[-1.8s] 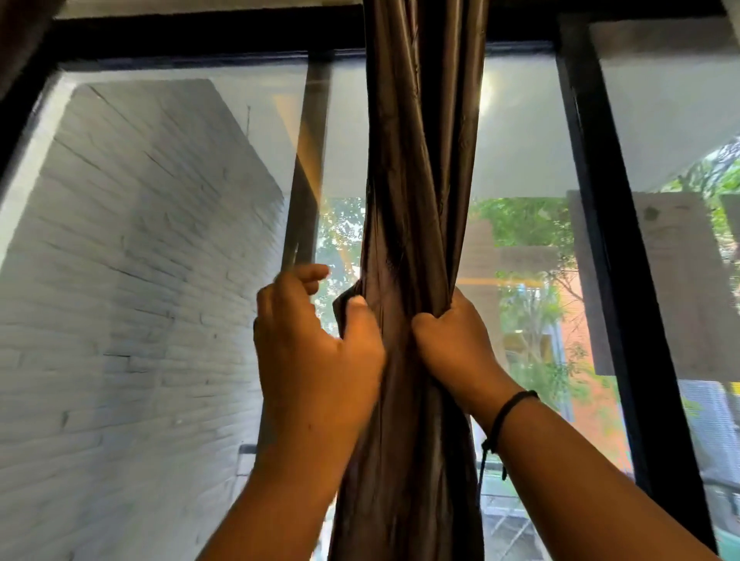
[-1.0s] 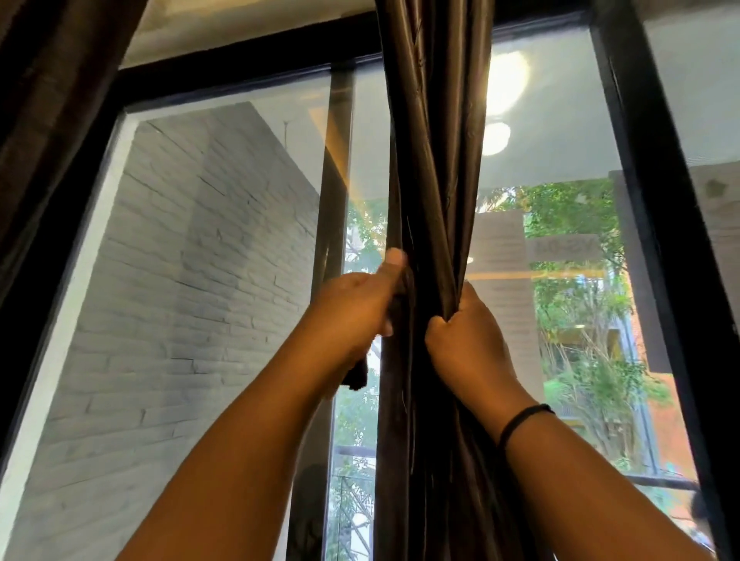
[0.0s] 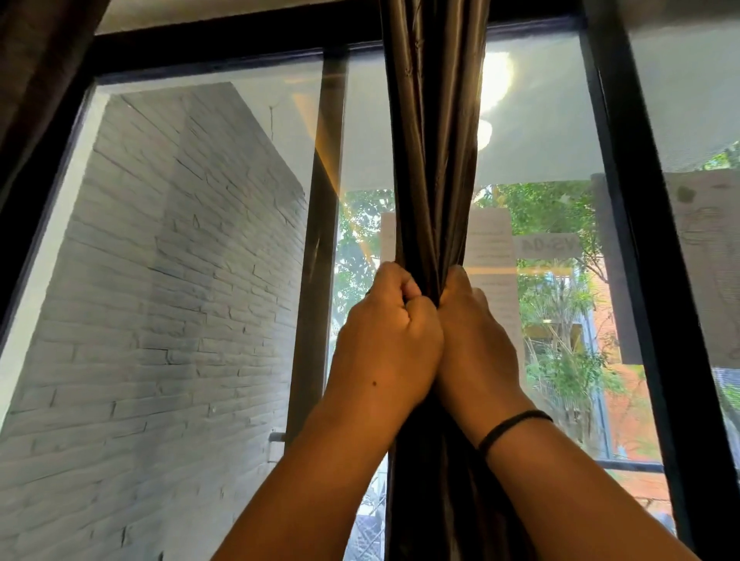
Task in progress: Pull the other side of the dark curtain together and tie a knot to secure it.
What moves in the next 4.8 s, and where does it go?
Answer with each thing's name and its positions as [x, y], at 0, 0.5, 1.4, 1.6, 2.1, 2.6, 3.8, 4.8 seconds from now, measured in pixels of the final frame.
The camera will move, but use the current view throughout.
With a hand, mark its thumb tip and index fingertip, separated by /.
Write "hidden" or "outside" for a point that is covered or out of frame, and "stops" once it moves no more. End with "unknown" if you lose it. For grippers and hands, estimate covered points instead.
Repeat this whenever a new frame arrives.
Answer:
dark brown satin curtain: [431, 278] [423, 272] [393, 277] [382, 279] [402, 294] [424, 310] [421, 265] [445, 300]
dark brown fabric tie strap: hidden hidden [440, 288] [436, 288] [418, 306] [393, 284] [372, 330] [423, 248]
left hand: [421, 286]/[427, 295] [486, 278]/[446, 289] [407, 295]/[416, 309] [402, 292]/[394, 291] unknown
right hand: [422, 292]/[436, 285] [443, 375]/[444, 356] [442, 298]/[425, 299] [455, 297]/[448, 307] [403, 279]/[382, 301] [410, 266]/[391, 274] [379, 306]/[376, 309] [415, 233]/[397, 230]

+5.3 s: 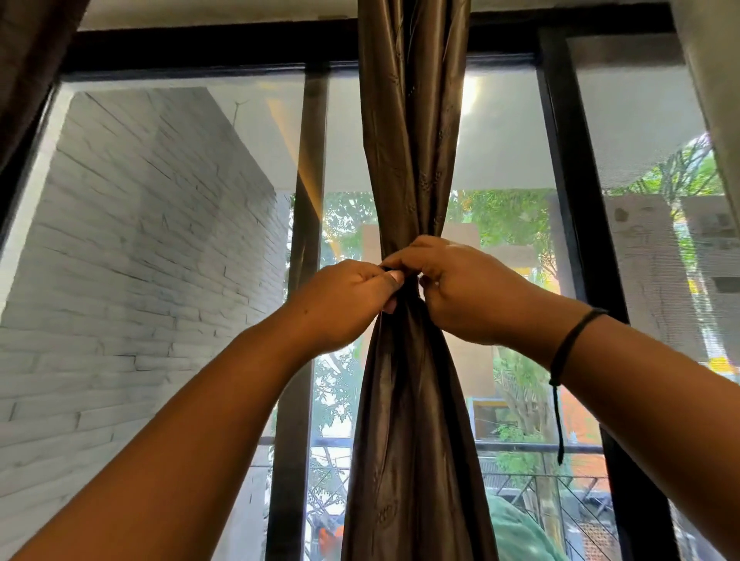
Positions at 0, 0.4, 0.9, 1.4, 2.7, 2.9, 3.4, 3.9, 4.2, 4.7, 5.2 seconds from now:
dark brown satin curtain: [410, 295] [402, 262] [401, 260] [415, 278] [411, 271] [421, 258] [395, 244] [434, 259] [437, 291] [422, 310] [423, 278]
dark brown fabric tie strap: [407, 281] [401, 290] [393, 286] [397, 289] [399, 288] [399, 275] stops
left hand: [397, 264]/[397, 303] [414, 264]/[386, 295] [402, 257]/[389, 263] [394, 255]/[390, 269] [370, 268]/[374, 282] [345, 151]/[334, 187] [338, 186]/[350, 195] [449, 264]/[419, 266] [434, 379]/[432, 367] [391, 371]/[404, 375] [419, 368]/[410, 343]
right hand: [417, 281]/[374, 266] [388, 293]/[398, 297] [380, 289]/[376, 280] [427, 295]/[416, 289] [408, 357]/[445, 378] [474, 160]/[470, 245] [480, 170]/[463, 192] [441, 257]/[448, 263] [453, 325]/[424, 352] [442, 357]/[427, 372] [437, 316]/[441, 337]

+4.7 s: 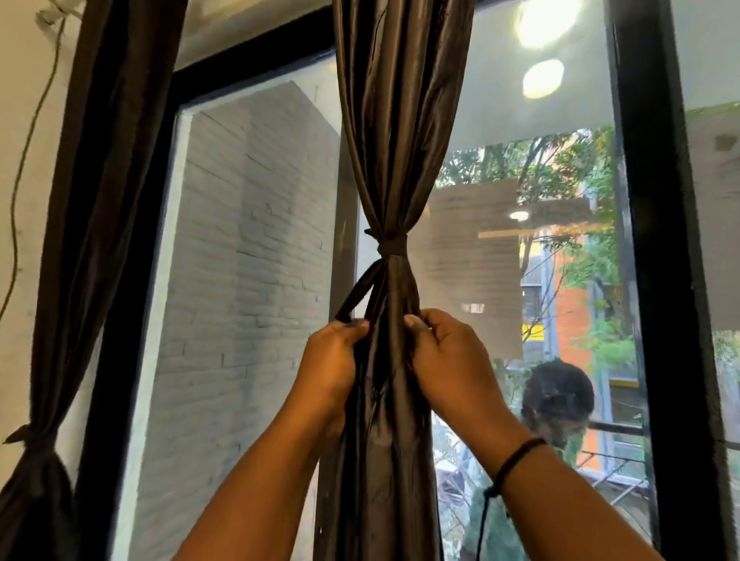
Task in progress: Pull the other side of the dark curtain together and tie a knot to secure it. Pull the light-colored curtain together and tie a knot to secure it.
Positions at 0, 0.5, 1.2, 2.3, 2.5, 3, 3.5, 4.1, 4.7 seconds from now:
dark brown satin curtain: [394, 272] [341, 243] [287, 310] [358, 416] outside stops
light grey-green curtain: [659, 15] [659, 15] [659, 15] [659, 15] [659, 15] [659, 15] outside outside outside
left hand: [363, 324]/[382, 328] [339, 316]/[341, 298] [239, 352]/[236, 337] [271, 491]/[258, 421] [367, 518]/[344, 432] unknown
right hand: [407, 313]/[398, 326] [338, 274]/[363, 293] [310, 328]/[363, 356] [436, 540]/[465, 545] outside/[542, 550] unknown

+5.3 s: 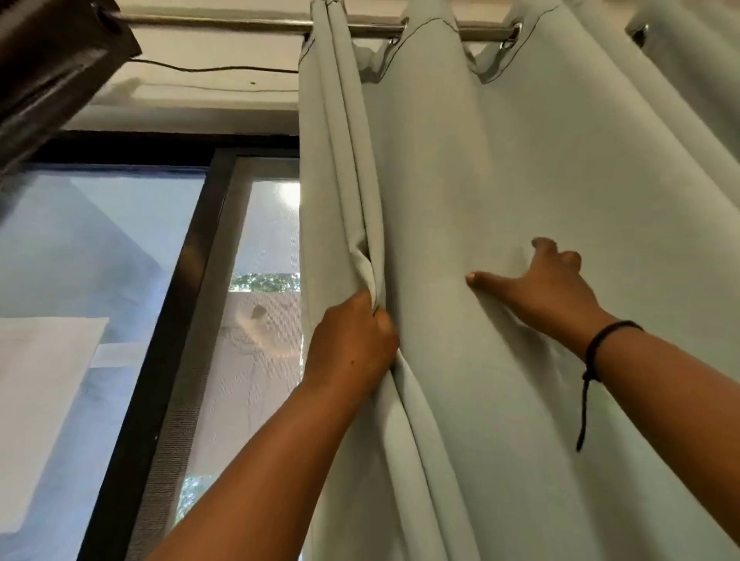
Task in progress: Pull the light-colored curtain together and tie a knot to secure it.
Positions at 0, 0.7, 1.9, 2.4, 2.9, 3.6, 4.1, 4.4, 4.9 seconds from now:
light grey-green curtain: [428, 295] [174, 224] [731, 135] outside [459, 176] [560, 371] outside outside outside
left hand: [379, 302]/[381, 315] [237, 291]/[181, 219] [542, 213]/[549, 210] [571, 302]/[558, 262] [464, 285]/[438, 268] [512, 487]/[485, 432] outside unknown
right hand: [466, 274]/[528, 247] [253, 223]/[261, 237] [635, 243]/[658, 221] [667, 225]/[666, 243] [400, 215]/[391, 221] [476, 360]/[460, 347] outside outside outside

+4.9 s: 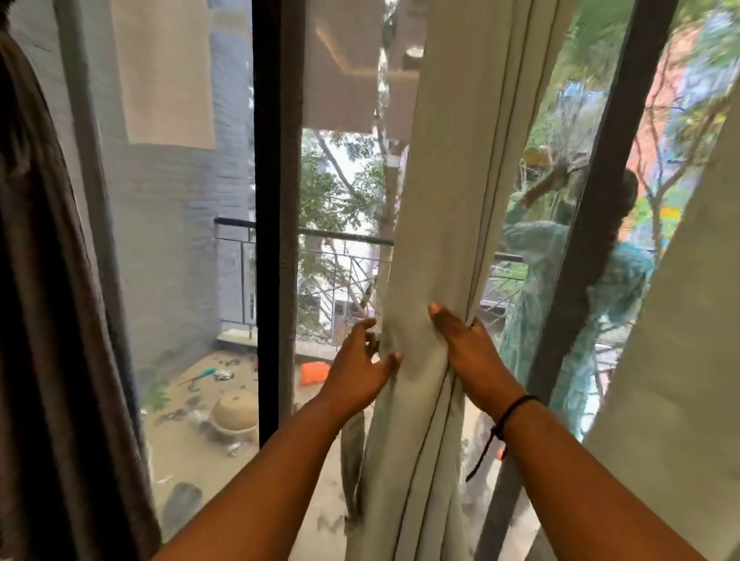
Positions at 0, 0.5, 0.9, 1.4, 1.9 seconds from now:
light grey-green curtain: [437, 289] [430, 288] [408, 298] [425, 303] [447, 329]
light grey-green fabric tie strap: [355, 428] [354, 341] [385, 361] [430, 390] [483, 424]
left hand: [400, 352]/[378, 320] [346, 345]/[354, 345] [382, 331]/[403, 333] [428, 353]/[437, 355] [449, 345]/[473, 353]
right hand: [426, 305]/[423, 302] [431, 302]/[435, 305] [372, 310]/[379, 310] [409, 305]/[393, 313] [473, 401]/[455, 371]

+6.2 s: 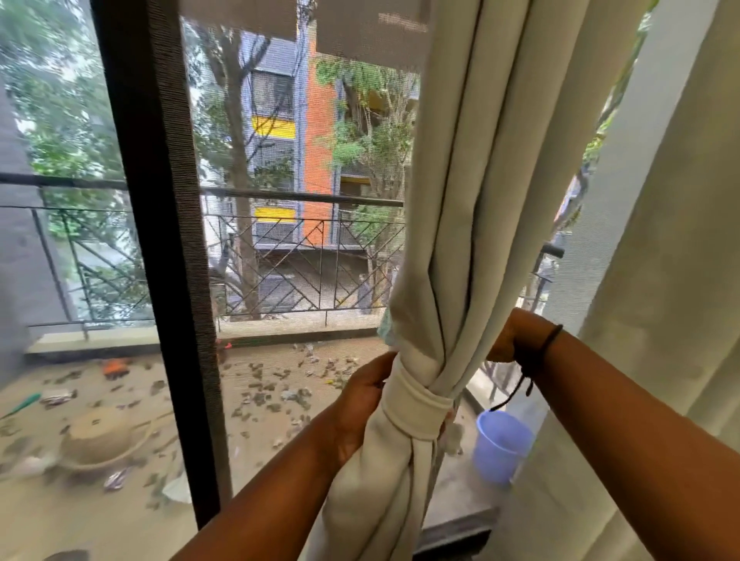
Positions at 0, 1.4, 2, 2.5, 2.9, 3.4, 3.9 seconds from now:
light grey-green curtain: [445, 318] [471, 281] [424, 265] [459, 278] [472, 281] [413, 285] [413, 280]
light grey-green fabric tie strap: [414, 405] [519, 350] [505, 378] [521, 421] [559, 347] [495, 348] [469, 347]
left hand: [439, 376]/[456, 388] [476, 337]/[464, 311] [431, 343]/[432, 324] [474, 348]/[467, 338] [492, 345]/[475, 325] [424, 328]/[422, 308] [422, 345]/[411, 324]
right hand: [438, 390]/[494, 340] [522, 351]/[515, 349] [566, 410]/[517, 397] [592, 422]/[552, 412] [646, 360]/[645, 348] [586, 381]/[585, 353] [541, 390]/[547, 375]

